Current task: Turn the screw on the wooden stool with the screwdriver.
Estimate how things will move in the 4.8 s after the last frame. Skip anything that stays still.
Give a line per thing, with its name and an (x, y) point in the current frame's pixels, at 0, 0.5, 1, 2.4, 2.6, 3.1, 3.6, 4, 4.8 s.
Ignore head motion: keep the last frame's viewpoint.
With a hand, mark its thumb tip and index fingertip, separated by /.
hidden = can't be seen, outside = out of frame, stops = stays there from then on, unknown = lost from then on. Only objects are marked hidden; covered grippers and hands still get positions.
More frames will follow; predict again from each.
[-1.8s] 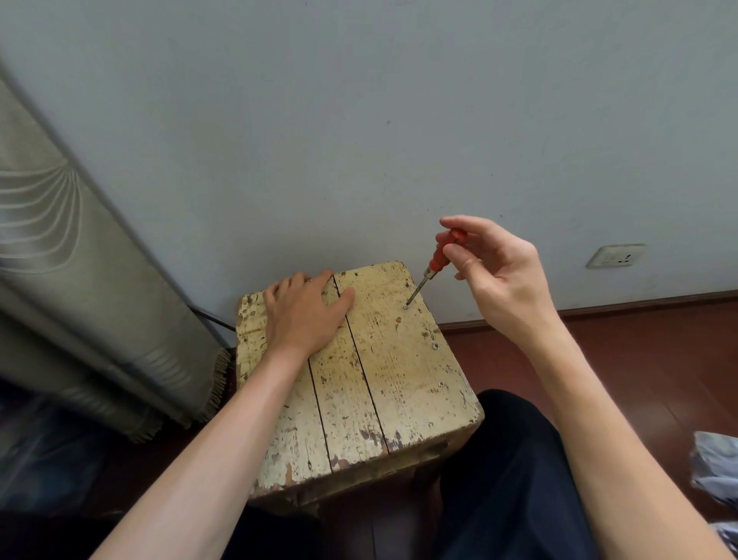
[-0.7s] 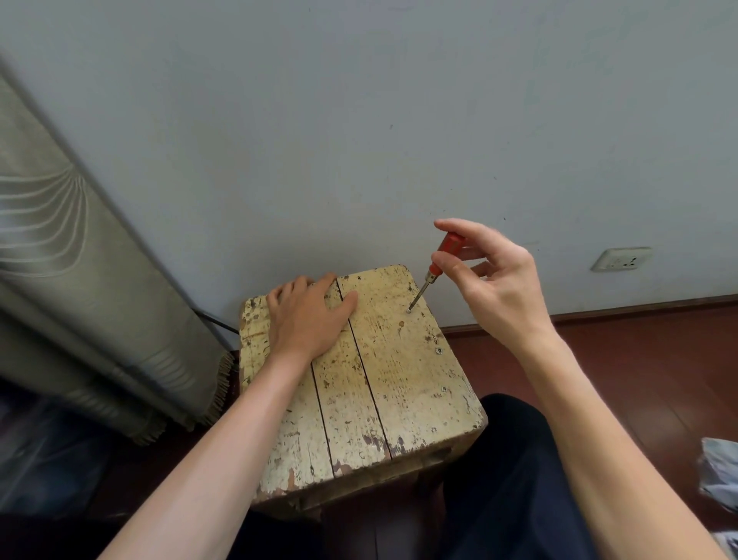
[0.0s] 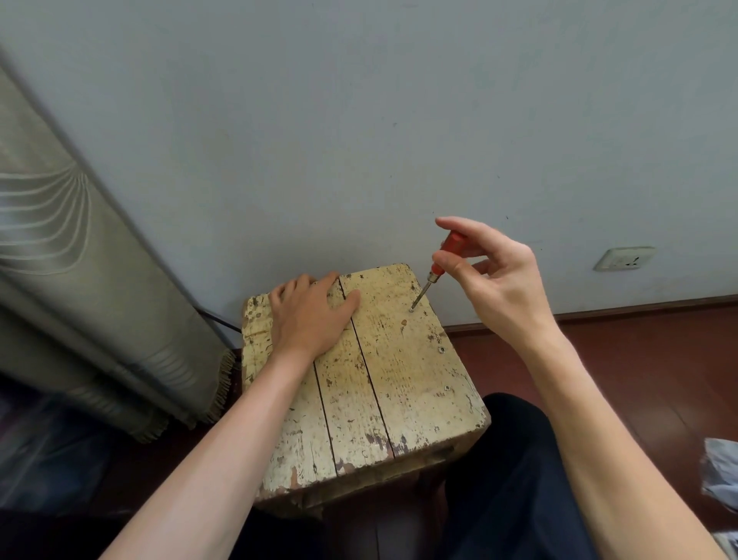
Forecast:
right hand: (438, 258)/(438, 222) (437, 261)/(442, 233) (450, 260)/(443, 226) (449, 261)/(446, 218) (446, 261)/(446, 222) (447, 262)/(445, 217) (436, 259)/(449, 232) (453, 263)/(446, 230) (451, 266)/(436, 227)

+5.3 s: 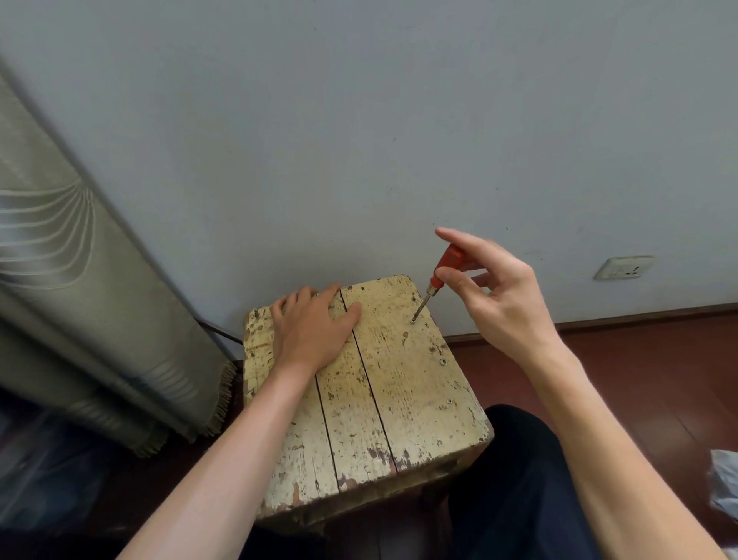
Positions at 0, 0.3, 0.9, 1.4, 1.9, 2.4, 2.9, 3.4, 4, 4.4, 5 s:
right hand: (441, 273)/(439, 233) (451, 277)/(441, 238) (444, 275)/(440, 239) (430, 273)/(444, 243) (450, 268)/(451, 245) (449, 271)/(448, 234) (437, 275)/(453, 251) (446, 278)/(437, 241) (429, 271)/(433, 242) (439, 279)/(442, 251) (442, 281)/(435, 252)

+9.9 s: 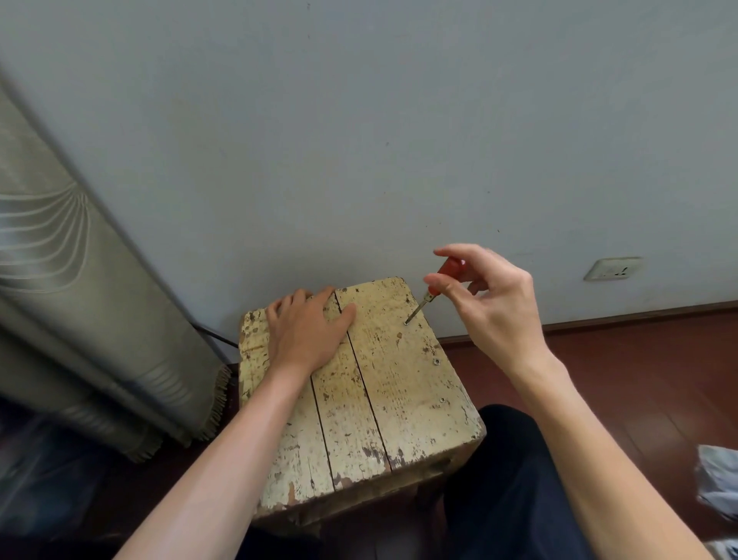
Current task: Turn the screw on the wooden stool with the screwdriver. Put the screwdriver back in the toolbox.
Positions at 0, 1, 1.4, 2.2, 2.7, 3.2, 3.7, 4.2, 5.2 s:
red-handled screwdriver: (435, 289) (425, 292) (426, 288) (427, 291) (425, 289) (425, 285) (422, 287) (420, 284) (571, 221)
left hand: (352, 302)/(331, 285) (352, 302)/(331, 287) (352, 302)/(332, 286) (353, 303)/(332, 287) (352, 303)/(331, 287) (351, 302)/(332, 286) (353, 302)/(332, 286) (351, 301)/(331, 284) (211, 403)/(222, 419)
right hand: (430, 280)/(438, 256) (435, 289)/(421, 248) (420, 277)/(433, 259) (429, 283)/(433, 261) (432, 281)/(428, 254) (426, 272)/(434, 251) (420, 280)/(421, 259) (419, 270)/(428, 254) (547, 228)/(525, 234)

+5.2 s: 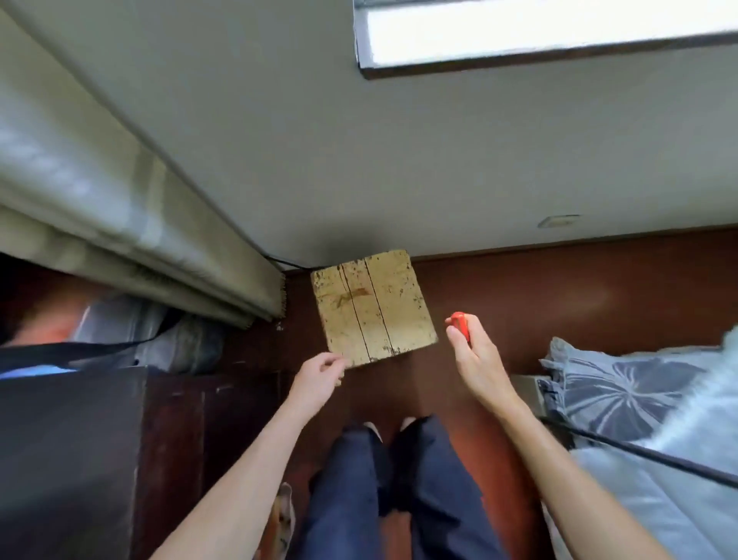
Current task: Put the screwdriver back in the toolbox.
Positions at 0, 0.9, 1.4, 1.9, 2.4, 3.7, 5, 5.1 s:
red-handled screwdriver: (459, 327) (498, 422) (447, 359) (330, 521) outside outside hidden hidden
left hand: (345, 365)/(346, 367) outside outside outside outside unknown
right hand: (451, 330)/(446, 326) (482, 424)/(514, 455) (412, 370)/(447, 380) (341, 555)/(349, 522) outside outside unknown

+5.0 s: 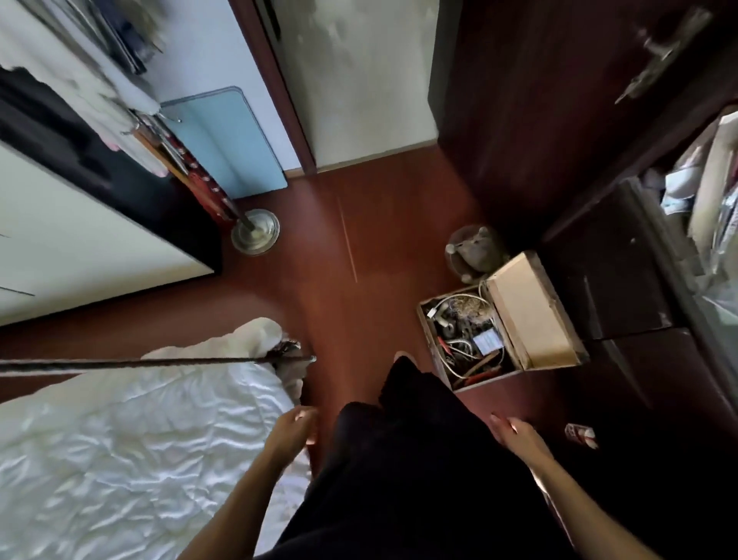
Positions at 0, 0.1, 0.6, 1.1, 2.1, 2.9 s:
red-handled screwdriver: (505, 428) (486, 379) (455, 292) (414, 386) (459, 323) (456, 322)
left hand: (314, 414)/(318, 422) (301, 395)/(306, 404) (296, 272)/(294, 277) (388, 228)/(387, 231) (406, 277)/(409, 278) (416, 293)/(417, 296)
right hand: (496, 419)/(495, 437) (476, 375)/(476, 388) (446, 284)/(440, 291) (410, 378)/(392, 383) (457, 316)/(457, 322) (454, 322)/(456, 323)

